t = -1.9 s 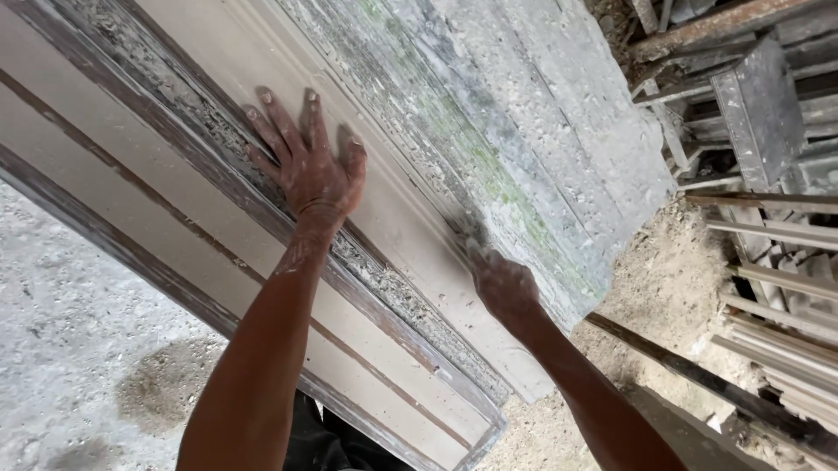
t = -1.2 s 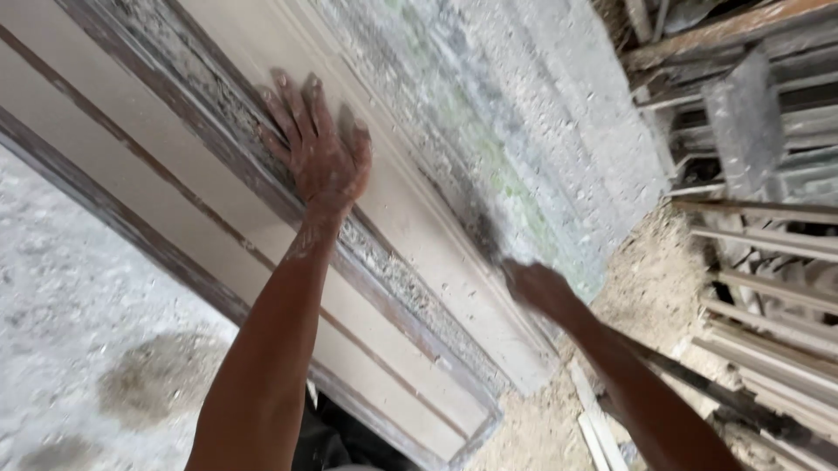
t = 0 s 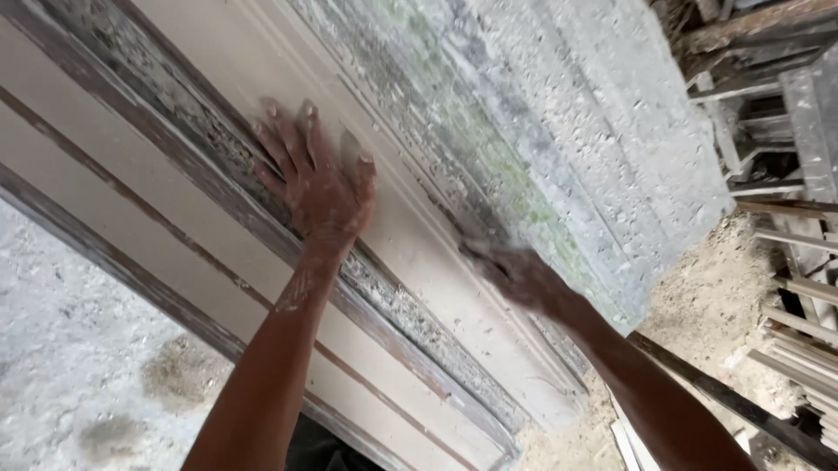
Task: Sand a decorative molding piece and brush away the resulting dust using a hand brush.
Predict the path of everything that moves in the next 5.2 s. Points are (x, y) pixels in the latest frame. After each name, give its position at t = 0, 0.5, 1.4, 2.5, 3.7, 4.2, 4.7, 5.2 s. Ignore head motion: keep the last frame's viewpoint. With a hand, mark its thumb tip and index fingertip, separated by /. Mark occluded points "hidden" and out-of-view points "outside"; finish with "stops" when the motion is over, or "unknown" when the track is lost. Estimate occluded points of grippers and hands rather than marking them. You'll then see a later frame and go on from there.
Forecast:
red-handled metal scraper: (482, 251) (454, 212) (405, 166) outside outside outside outside outside
left hand: (363, 145)/(301, 103) (365, 149)/(301, 106) (345, 155)/(292, 110) outside outside outside outside outside
right hand: (479, 263)/(461, 245) (451, 225)/(434, 200) (392, 165)/(393, 148) outside outside outside outside outside

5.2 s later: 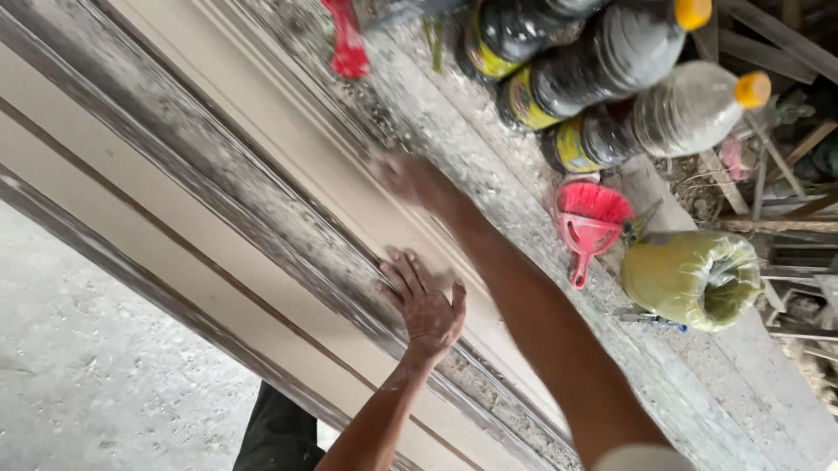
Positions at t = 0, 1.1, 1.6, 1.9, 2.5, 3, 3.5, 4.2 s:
red-handled metal scraper: (388, 157) (508, 294) outside (363, 156) (311, 93) outside outside outside
left hand: (452, 273)/(404, 246) (276, 83)/(220, 67) (229, 71)/(185, 29) outside outside outside outside outside
right hand: (380, 174)/(379, 163) (501, 296)/(491, 275) outside (344, 154)/(353, 145) (306, 105)/(307, 94) outside outside outside

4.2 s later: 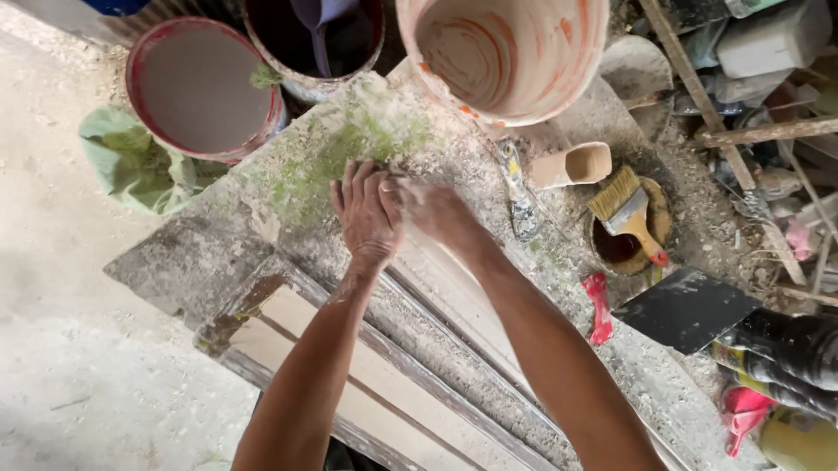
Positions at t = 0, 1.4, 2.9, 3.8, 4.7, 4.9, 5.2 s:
red-handled metal scraper: (403, 191) (416, 201) outside (564, 343) outside (645, 446) (684, 464)
left hand: (385, 184)/(386, 177) (402, 186)/(393, 166) (447, 228)/(450, 209) (514, 252)/(514, 236) (670, 449)/(676, 422) (670, 452)/(676, 426) (676, 450)/(684, 428)
right hand: (425, 216)/(426, 200) (433, 215)/(431, 201) (696, 459)/(679, 462) (595, 351)/(582, 341) outside (677, 450)/(667, 444) (709, 470)/(689, 460)

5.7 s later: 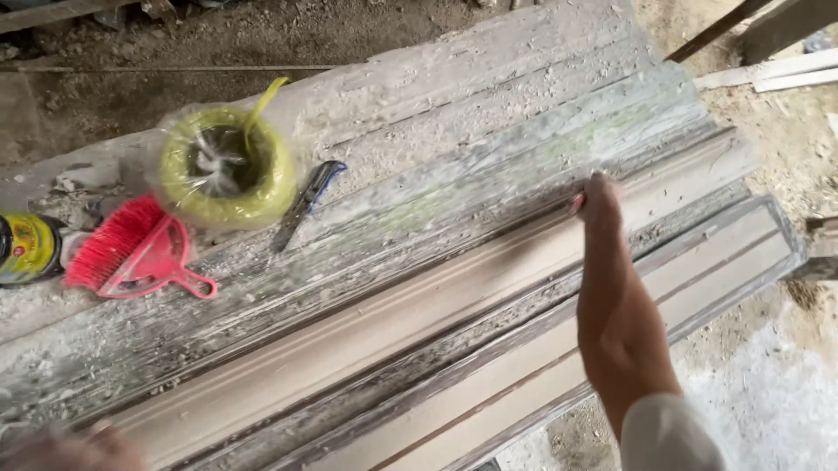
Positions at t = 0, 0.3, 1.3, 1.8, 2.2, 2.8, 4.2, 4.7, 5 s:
red-handled metal scraper: (591, 191) (404, 283) (609, 190) (645, 170) (610, 180) (615, 166) (594, 152) (395, 243) (485, 204)
left hand: (163, 393)/(125, 379) (329, 296)/(295, 285) (347, 285)/(315, 275) (418, 271)/(384, 276) (420, 274)/(386, 278) (413, 276)/(374, 284) (404, 276)/(369, 290) (394, 306)/(354, 320) (295, 341)/(263, 381)
right hand: (576, 181)/(570, 188) (438, 243)/(460, 239) (598, 189)/(586, 187) (629, 178)/(613, 169) (616, 176)/(615, 171) (623, 167)/(603, 172) (603, 171)/(565, 176) (409, 256)/(387, 258) (497, 197)/(467, 232)

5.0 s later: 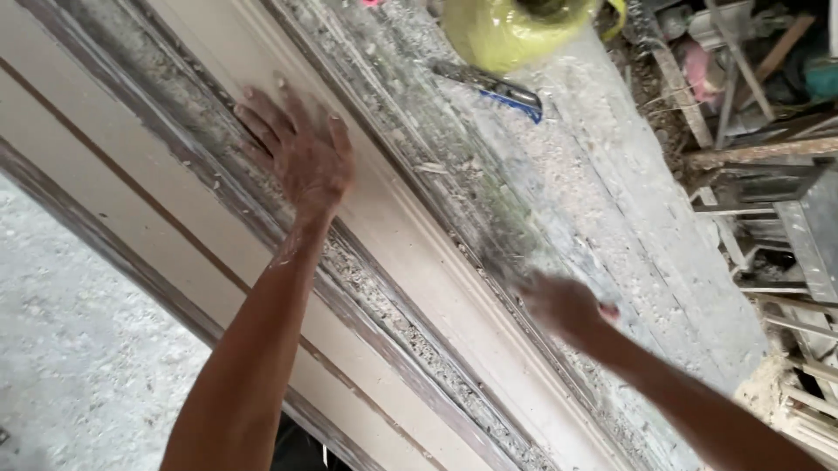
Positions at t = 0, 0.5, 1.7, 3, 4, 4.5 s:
red-handled metal scraper: (537, 284) (515, 268) outside outside outside outside
left hand: (333, 109)/(270, 82) (329, 109)/(275, 78) outside outside outside outside
right hand: (546, 295)/(502, 275) (519, 276)/(507, 269) outside outside outside outside

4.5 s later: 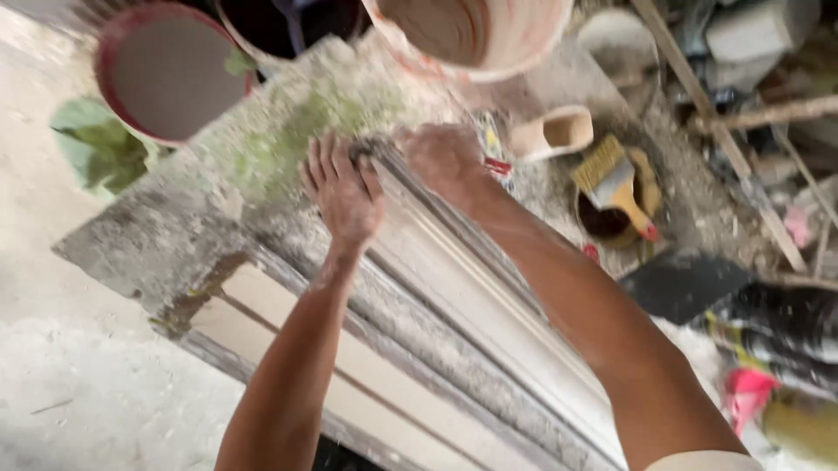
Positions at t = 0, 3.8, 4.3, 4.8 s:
red-handled metal scraper: (432, 149) outside (667, 423) (664, 364)
right hand: (414, 136)/(436, 135) outside (660, 418)/(661, 397) (721, 390)/(705, 384)

